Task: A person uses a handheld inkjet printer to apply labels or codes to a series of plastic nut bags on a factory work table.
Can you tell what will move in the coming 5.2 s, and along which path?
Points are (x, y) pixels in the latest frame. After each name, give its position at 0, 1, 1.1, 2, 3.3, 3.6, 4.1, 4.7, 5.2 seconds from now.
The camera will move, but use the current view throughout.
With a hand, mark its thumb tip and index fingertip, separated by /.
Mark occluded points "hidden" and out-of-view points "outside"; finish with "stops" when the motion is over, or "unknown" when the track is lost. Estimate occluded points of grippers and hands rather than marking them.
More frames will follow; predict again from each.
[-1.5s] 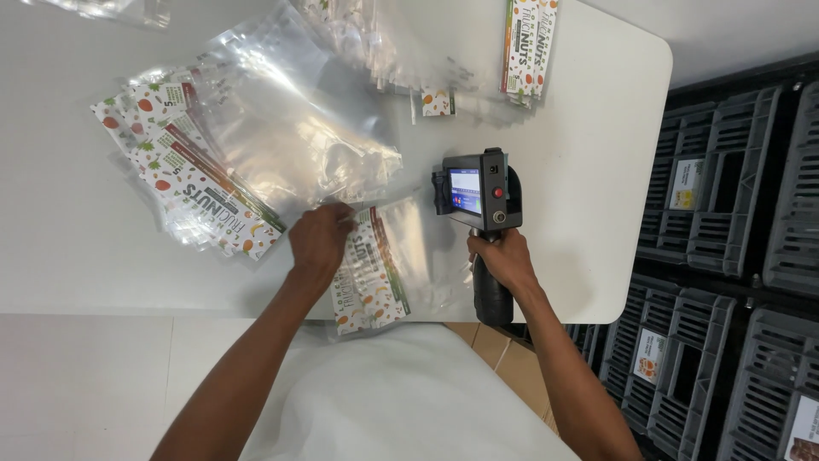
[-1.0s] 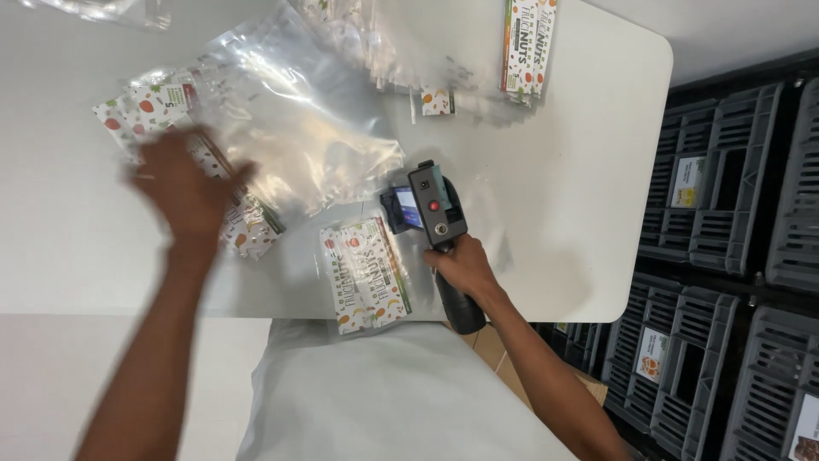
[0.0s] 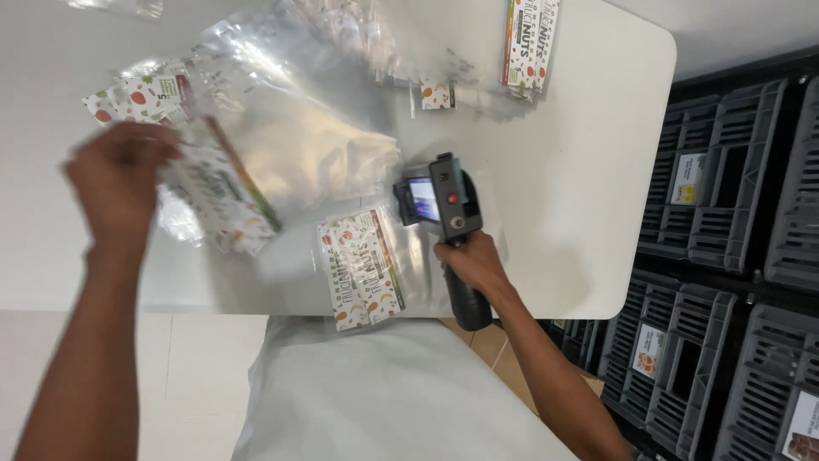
black handheld inkjet printer: (448, 218) (449, 220) (434, 223) (438, 231) (542, 209) (543, 208) (550, 210) stops
loose stack of clear nut bags: (253, 128) (253, 128) (253, 128) (253, 128) (253, 128) (253, 128) (249, 138) (295, 159) (371, 200)
clear nut bag with printed header: (397, 262) (267, 164) (271, 164) hidden hidden hidden hidden hidden hidden
clear nut bag with printed header: hidden (397, 264) (397, 264) (263, 152) (261, 151) (261, 151) hidden hidden hidden
clear nut bag with printed header: hidden hidden hidden (406, 269) (406, 269) (416, 276) (239, 165) hidden hidden
left hand: (163, 141)/(172, 130) (163, 140)/(151, 141) (203, 160)/(133, 120) (163, 123)/(114, 95) (347, 258)/(337, 218) (345, 255)/(338, 233) (177, 142)/(50, 116) (243, 141)/(172, 129) (283, 245)/(270, 204)
right hand: (432, 252)/(442, 254) (430, 250)/(443, 256) (422, 253)/(434, 256) (427, 267)/(426, 269) (505, 225)/(518, 219) (510, 227)/(533, 218) (404, 152)/(427, 129) (374, 164)/(390, 150) (453, 242)/(483, 208)

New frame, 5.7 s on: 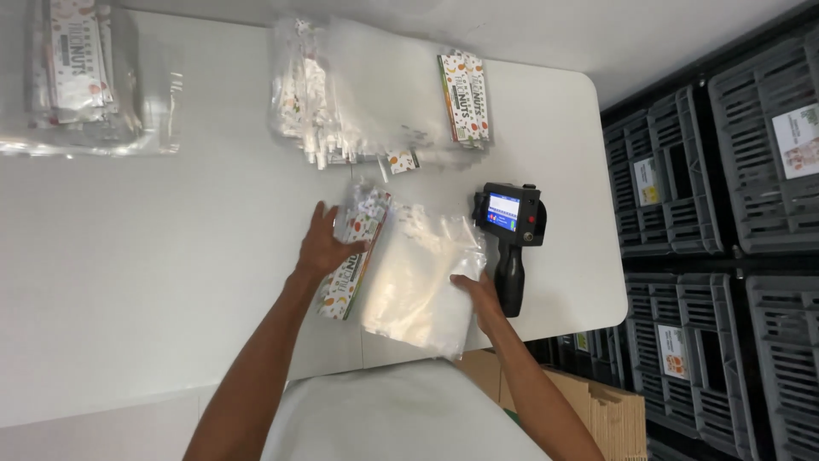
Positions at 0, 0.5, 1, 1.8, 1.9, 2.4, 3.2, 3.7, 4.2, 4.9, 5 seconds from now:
loose stack of clear nut bags: (403, 269) (410, 269) (408, 252) (393, 268) (402, 258) (403, 153) (376, 82) stops
large pack of clear nut bags: (58, 79) (58, 79) (58, 79) (58, 79) (58, 79) (58, 79) outside (126, 314) (152, 304) stops
thin bundle of clear nut bags: hidden hidden hidden outside outside outside outside outside (99, 283) (147, 307) (194, 301)
left hand: (370, 246)/(335, 208) (379, 243)/(336, 218) (354, 282)/(328, 256) (350, 289)/(350, 265) (352, 293)/(323, 231) (101, 220)/(102, 244) (13, 194)/outside (209, 365)/(190, 381) (98, 282)/(7, 269) (148, 306)/(129, 287) (196, 302)/(167, 279)
right hand: (445, 273)/(463, 263) (458, 289)/(466, 284) (468, 284)/(489, 257) (392, 275)/(362, 265) (406, 254)/(377, 246) (447, 167)/(444, 163) (428, 212)/(438, 222) (399, 242)/(404, 244) (396, 250)/(401, 253) (328, 288)/(342, 273) (315, 290)/(328, 278)

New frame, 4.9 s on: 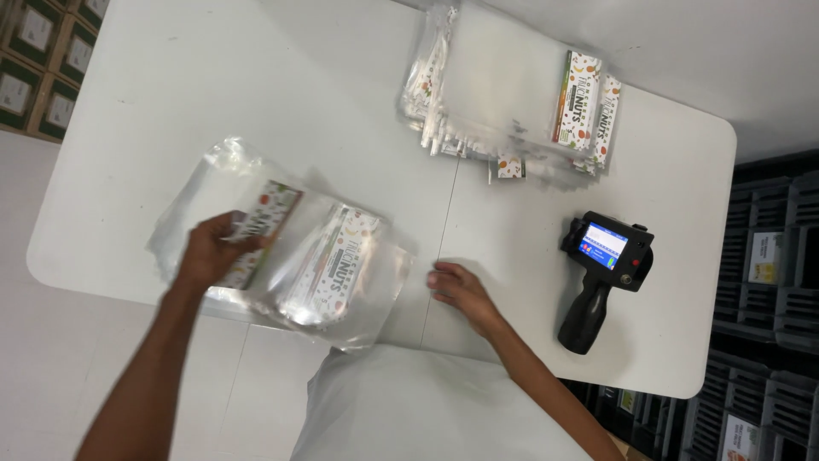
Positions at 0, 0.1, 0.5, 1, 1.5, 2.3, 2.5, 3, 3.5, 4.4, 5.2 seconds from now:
black handheld inkjet printer: (604, 266) (604, 266) (604, 266) (604, 266) (604, 266) (604, 266) (604, 266) (604, 266) (604, 266) (604, 266) outside
thin bundle of clear nut bags: (307, 254) (349, 261) (444, 290) (509, 311) (504, 299) (504, 299) (504, 299) (492, 300) (489, 307) (532, 306) (538, 324)
thin bundle of clear nut bags: hidden hidden hidden hidden (305, 257) (502, 293) (495, 311) (482, 297) (478, 304) hidden hidden
left hand: (271, 244)/(258, 223) (310, 254)/(289, 225) (397, 278)/(399, 256) (350, 256)/(370, 202) (338, 254)/(355, 223) (433, 282)/(438, 260) (451, 315)/(460, 292) (446, 261)/(422, 238) (451, 277)/(434, 268) (440, 298)/(458, 286) (491, 301)/(473, 286)
right hand: (428, 277)/(438, 266) (417, 276)/(423, 267) (498, 284)/(520, 230) (512, 281)/(506, 276) (487, 264)/(508, 229) (568, 317)/(551, 301) (526, 325)/(516, 309) (534, 304)/(562, 293) (536, 314)/(552, 308) (618, 324)/(643, 312) (688, 353)/(687, 350)

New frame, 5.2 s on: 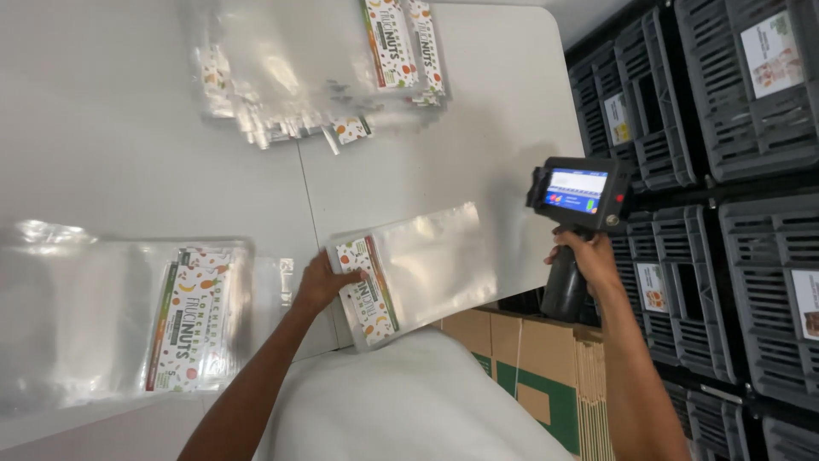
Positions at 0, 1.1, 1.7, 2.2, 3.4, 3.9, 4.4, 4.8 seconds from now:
black handheld inkjet printer: (576, 215) (424, 227) (473, 216) (430, 227) (419, 228) (450, 219) (429, 226) (430, 224)
clear nut bag with printed header: hidden (405, 268) (366, 242) (257, 161) (257, 161) hidden hidden hidden
clear nut bag with printed header: hidden hidden hidden (400, 267) (274, 179) (269, 178) hidden hidden
clear nut bag with printed header: hidden hidden hidden hidden (398, 266) (403, 269) (271, 176) (272, 174)
left hand: (370, 270)/(354, 261) (367, 240)/(348, 232) (324, 203)/(321, 203) (306, 223)/(265, 191) (258, 184)/(199, 154) (354, 255)/(345, 233) (251, 175)/(182, 147) (355, 257)/(346, 229)
right hand: (551, 237)/(553, 233) (412, 249)/(427, 257) (454, 239)/(461, 245) (419, 252)/(432, 256) (415, 254)/(420, 260) (434, 243)/(447, 248) (417, 252)/(430, 256) (419, 244)/(433, 256)

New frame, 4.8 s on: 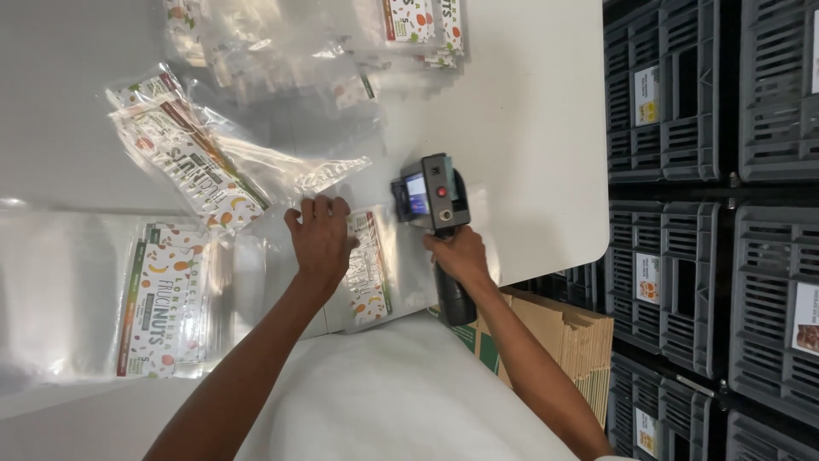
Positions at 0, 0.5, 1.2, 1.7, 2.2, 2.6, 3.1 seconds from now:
black handheld inkjet printer: (436, 215) (447, 218) (475, 216) (421, 223) (473, 219) (421, 224) (472, 218)
clear nut bag with printed header: (399, 260) (259, 147) (249, 148) hidden hidden hidden hidden
clear nut bag with printed header: hidden (402, 261) (395, 257) (216, 135) (216, 135) hidden hidden
clear nut bag with printed header: hidden hidden hidden (399, 263) (380, 258) (235, 148) (235, 148)
left hand: (350, 241)/(341, 213) (190, 162)/(123, 115) (345, 228)/(337, 213) (347, 230)/(320, 188) (327, 225)/(323, 208) (309, 199)/(264, 165) (344, 230)/(338, 214)
right hand: (423, 238)/(435, 250) (437, 250)/(438, 256) (452, 240)/(462, 242) (409, 250)/(421, 253) (451, 243)/(457, 253) (408, 250)/(422, 254) (449, 240)/(456, 248)

